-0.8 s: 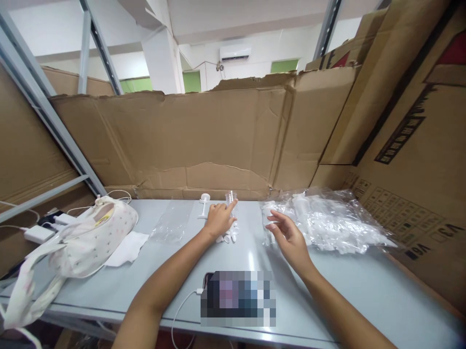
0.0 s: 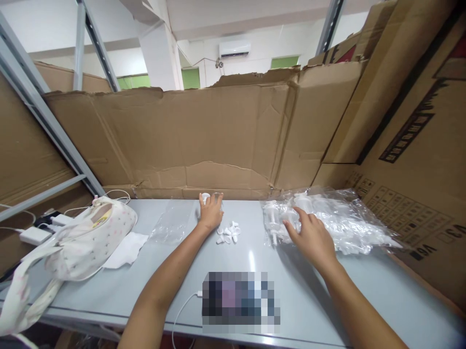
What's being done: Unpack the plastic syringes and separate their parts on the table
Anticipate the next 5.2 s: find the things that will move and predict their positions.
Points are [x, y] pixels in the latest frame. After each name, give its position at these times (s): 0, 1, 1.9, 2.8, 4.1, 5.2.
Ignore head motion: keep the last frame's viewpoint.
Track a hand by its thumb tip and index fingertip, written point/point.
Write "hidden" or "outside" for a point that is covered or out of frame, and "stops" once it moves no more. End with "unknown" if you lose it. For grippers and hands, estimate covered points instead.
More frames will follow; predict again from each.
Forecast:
clear plastic syringe barrel: [217, 198] [219, 208] stops
clear plastic bag: [275, 221] [266, 204] [251, 233] [246, 217] [248, 223] [244, 227]
clear syringe with white plunger: [272, 222] [265, 213] [254, 234] [252, 231] [251, 231] [249, 236]
left hand: [221, 211]/[222, 195] [233, 218]/[235, 203] [218, 222]/[220, 219] [220, 224]/[209, 203] [220, 233]/[226, 224] [210, 223]/[213, 217]
right hand: [287, 220]/[293, 208] [281, 223]/[275, 212] [269, 235]/[271, 227] [272, 224]/[273, 217] [270, 224]/[273, 224] [267, 230]/[265, 226]

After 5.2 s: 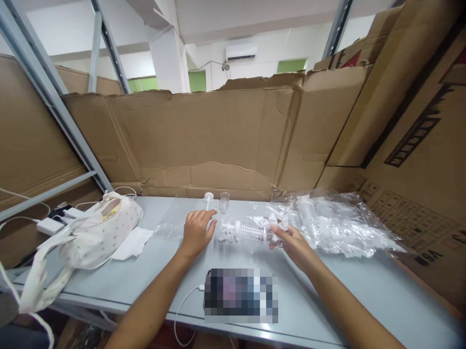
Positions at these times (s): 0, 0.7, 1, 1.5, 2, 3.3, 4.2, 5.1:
clear plastic bag: [246, 224] [246, 214] [245, 216] [247, 217] [244, 239] [258, 205] [251, 214] [262, 206]
clear syringe with white plunger: [251, 232] [255, 223] [255, 225] [254, 225] [245, 241] [189, 229] hidden [203, 263]
left hand: [214, 220]/[216, 214] [208, 212]/[207, 205] [206, 212]/[204, 203] [211, 214]/[213, 212] [223, 251]/[233, 231] [181, 231]/[184, 224] [216, 234]/[218, 215] [228, 203]/[223, 206]
right hand: [269, 228]/[267, 225] [278, 221]/[273, 219] [277, 223]/[270, 217] [279, 224]/[269, 219] [270, 234]/[260, 225] [284, 215]/[281, 213] [282, 217]/[275, 213] [315, 214]/[290, 202]

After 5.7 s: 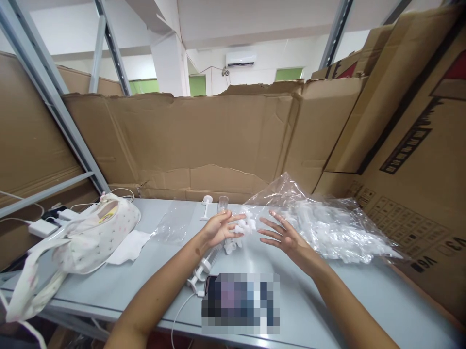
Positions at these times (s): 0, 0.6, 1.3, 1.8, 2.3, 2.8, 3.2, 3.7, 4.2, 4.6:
clear plastic bag: [271, 206] [276, 214] [292, 208] [270, 216] [263, 196] [251, 201] [252, 200] [254, 198] [255, 197] [277, 200]
bunch of white plastic nozzles: [246, 225] [240, 245] [239, 263] stops
left hand: [234, 212]/[231, 218] [243, 232]/[245, 228] [238, 229]/[241, 226] [239, 234]/[238, 221] [235, 223]/[228, 224] [243, 237]/[240, 228] [237, 234]/[236, 219] [236, 233]/[234, 220] [234, 236]/[233, 223] [221, 221]/[223, 224]
right hand: [287, 235]/[271, 211] [281, 221]/[277, 210] [300, 216]/[292, 204] [287, 221]/[274, 210] [277, 242]/[259, 221] [262, 238]/[257, 234] [264, 237]/[259, 235] [266, 235]/[261, 234] [261, 241]/[256, 238] [275, 229]/[269, 231]

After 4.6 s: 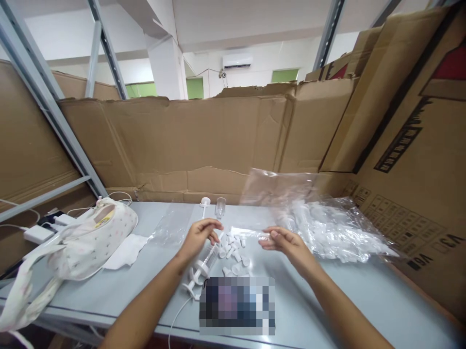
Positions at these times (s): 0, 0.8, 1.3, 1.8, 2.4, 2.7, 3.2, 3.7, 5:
clear plastic bag: [273, 202] [243, 205] [242, 212] [241, 228] [241, 238] [243, 248] [238, 274] [241, 279] [241, 276]
left hand: [217, 224]/[220, 226] [228, 236]/[229, 240] [230, 244]/[230, 236] [231, 253]/[234, 244] [228, 239]/[233, 242] [228, 240]/[236, 248] [226, 235]/[234, 244] [224, 232]/[233, 242] [228, 240]/[230, 242]
right hand: [272, 230]/[266, 233] [258, 239]/[251, 241] [260, 239]/[253, 243] [256, 244]/[254, 252] [256, 245]/[256, 255] [257, 242]/[254, 250] [256, 243]/[250, 250] [257, 239]/[253, 253] [263, 238]/[256, 237]

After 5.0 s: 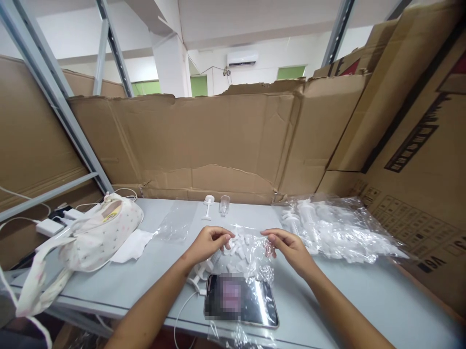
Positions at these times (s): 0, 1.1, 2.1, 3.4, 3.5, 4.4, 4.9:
clear plastic bag: [246, 271] [247, 259] [247, 220] [255, 207] [248, 205] [174, 223] [179, 221]
left hand: [233, 236]/[234, 238] [228, 233]/[230, 231] [226, 232]/[227, 235] [226, 229]/[231, 231] [218, 225]/[223, 227] [155, 229]/[153, 231] [171, 230]/[166, 222]
right hand: [268, 235]/[261, 234] [266, 235]/[262, 236] [261, 240]/[257, 237] [260, 242]/[252, 237] [262, 243]/[253, 237] [260, 248]/[250, 247] [259, 250]/[249, 248]

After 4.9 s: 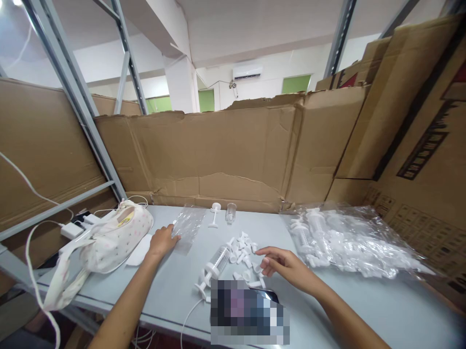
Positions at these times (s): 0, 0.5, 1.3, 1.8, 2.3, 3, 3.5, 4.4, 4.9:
clear syringe with white plunger: [213, 269] [213, 269] [239, 244] [262, 243] [272, 245] [274, 252] [275, 257] [271, 251] [270, 249]
left hand: [179, 236]/[174, 228] [188, 233]/[187, 224] [227, 251]/[233, 233] [262, 260]/[276, 255] [255, 257]/[257, 239] [264, 264]/[263, 271] [255, 254]/[258, 284] [259, 262]/[252, 250] [259, 262]/[253, 250]
right hand: [264, 257]/[255, 255] [263, 257]/[255, 256] [271, 247]/[256, 244] [277, 262]/[261, 257] [268, 256]/[269, 241] [278, 269]/[269, 244] [276, 276]/[267, 248] [270, 265]/[266, 242] [271, 263]/[266, 240]

